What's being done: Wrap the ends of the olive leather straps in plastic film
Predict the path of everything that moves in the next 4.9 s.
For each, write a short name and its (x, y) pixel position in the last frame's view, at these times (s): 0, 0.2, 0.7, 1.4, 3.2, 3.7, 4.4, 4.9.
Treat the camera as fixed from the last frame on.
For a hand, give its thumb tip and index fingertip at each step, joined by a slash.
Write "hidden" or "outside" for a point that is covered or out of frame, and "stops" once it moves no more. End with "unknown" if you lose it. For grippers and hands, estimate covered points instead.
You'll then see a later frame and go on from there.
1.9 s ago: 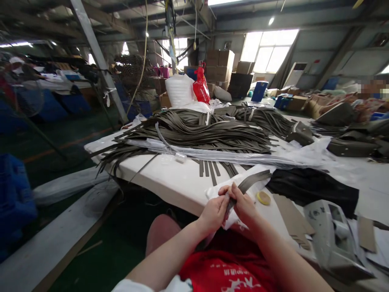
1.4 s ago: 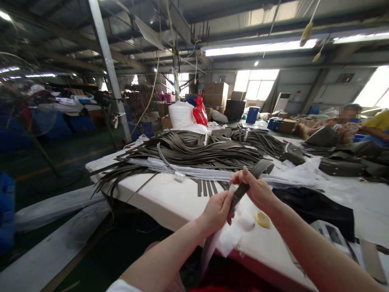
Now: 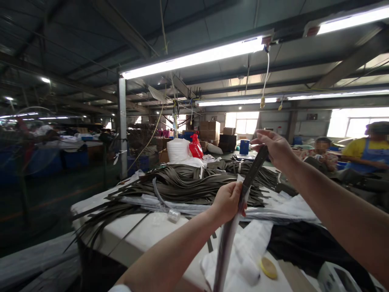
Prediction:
olive leather strap: (229, 234) (227, 237) (227, 225) (222, 231) (201, 209) (203, 212) hidden hidden
clear plastic film sleeve: (226, 245) (225, 246) (226, 230) (222, 231) (201, 209) (203, 212) hidden hidden
left hand: (243, 180)/(243, 195) (245, 178)/(244, 193) (244, 156)/(246, 170) (235, 144)/(237, 158) (145, 196)/(141, 195) (172, 198)/(170, 195) (167, 195)/(156, 193) (197, 250)/(192, 239)
right hand: (255, 134)/(256, 135) (247, 146)/(249, 145) (238, 138)/(240, 148) (222, 141)/(225, 142) (238, 243)/(236, 232) unknown

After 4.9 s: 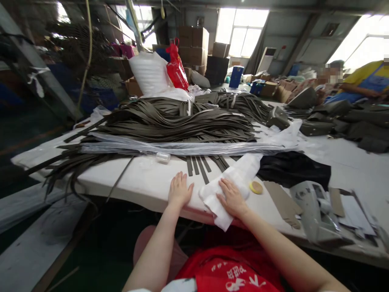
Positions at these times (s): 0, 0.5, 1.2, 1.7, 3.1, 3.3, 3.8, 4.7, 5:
clear plastic film sleeve: hidden hidden hidden hidden (233, 233) (222, 217) (153, 190) (204, 203) (215, 217)
right hand: (219, 194)/(219, 182) (255, 193)/(257, 187) (233, 218)/(232, 219) (238, 217)/(232, 206) (240, 235)/(230, 224) (239, 214)/(231, 189) (215, 198)/(213, 200) (219, 221)/(217, 204) (218, 207)/(213, 201)

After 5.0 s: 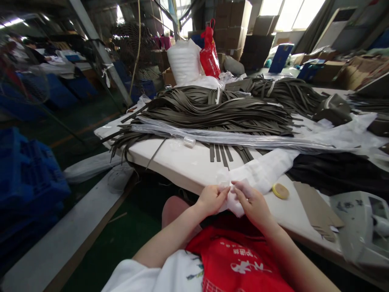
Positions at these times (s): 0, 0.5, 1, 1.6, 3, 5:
clear plastic film sleeve: (231, 199) (237, 201) (238, 204) (241, 211) (237, 197) (210, 169)
left hand: (230, 188)/(225, 202) (231, 210)/(237, 214) (234, 213)/(243, 216) (239, 220)/(249, 223) (244, 205)/(242, 212) (205, 178)/(207, 175)
right hand: (235, 190)/(231, 184) (240, 188)/(235, 191) (242, 193)/(244, 199) (241, 204)/(243, 202) (240, 199)/(241, 200) (230, 117)/(227, 114)

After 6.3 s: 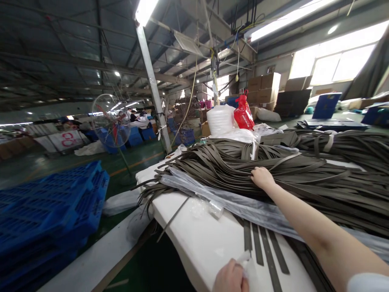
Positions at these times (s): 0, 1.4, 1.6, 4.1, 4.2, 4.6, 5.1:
right hand: (250, 176)/(253, 177) outside outside unknown

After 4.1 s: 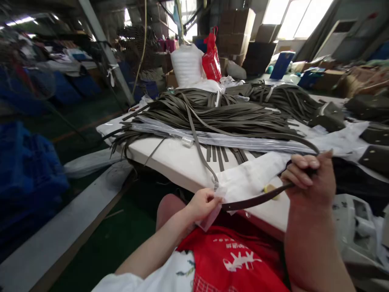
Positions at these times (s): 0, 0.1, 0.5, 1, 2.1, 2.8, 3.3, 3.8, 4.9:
olive leather strap: (298, 141) (304, 143) (311, 139) (295, 138) (242, 163) (234, 152) (260, 170) (251, 157) (232, 184)
clear plastic film sleeve: (211, 214) (210, 216) (209, 216) (209, 221) (195, 220) (214, 194) (219, 198) (221, 191) (221, 196)
left hand: (224, 197)/(222, 204) (224, 199)/(222, 206) (224, 203)/(216, 213) (227, 208)/(218, 215) (213, 185)/(217, 184) (218, 183)/(221, 196) (220, 192)/(217, 205) (223, 181)/(227, 190) (224, 185)/(225, 196)
right hand: (333, 148)/(315, 166) (349, 145)/(330, 166) (358, 132)/(342, 155) (334, 134)/(316, 156) (214, 169)/(209, 174) (232, 154)/(227, 164) (290, 135)/(282, 144) (232, 162)/(224, 171) (242, 161)/(236, 168)

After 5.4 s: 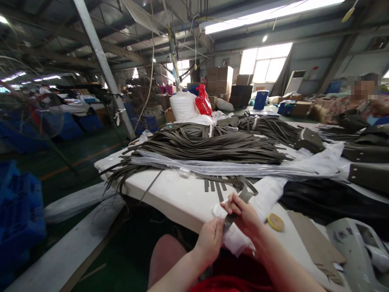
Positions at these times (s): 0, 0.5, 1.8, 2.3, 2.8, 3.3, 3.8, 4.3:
olive leather strap: (230, 219) (232, 220) (269, 184) (273, 198) (264, 203) (264, 203) (263, 207) (257, 211)
clear plastic film sleeve: (222, 233) (224, 236) (240, 234) (255, 223) (257, 218) (256, 216) (257, 221) (251, 221)
left hand: (223, 218)/(227, 232) (224, 216)/(229, 229) (268, 163)/(267, 183) (299, 131)/(290, 161) (321, 105)/(306, 145) (307, 130)/(297, 159) (325, 103)/(309, 140) (324, 101)/(310, 140)
right hand: (235, 192)/(231, 200) (233, 193)/(230, 202) (282, 117)/(266, 137) (297, 100)/(270, 126) (360, 12)/(316, 52) (357, 34)/(336, 42) outside/(334, 46) (368, 20)/(331, 51)

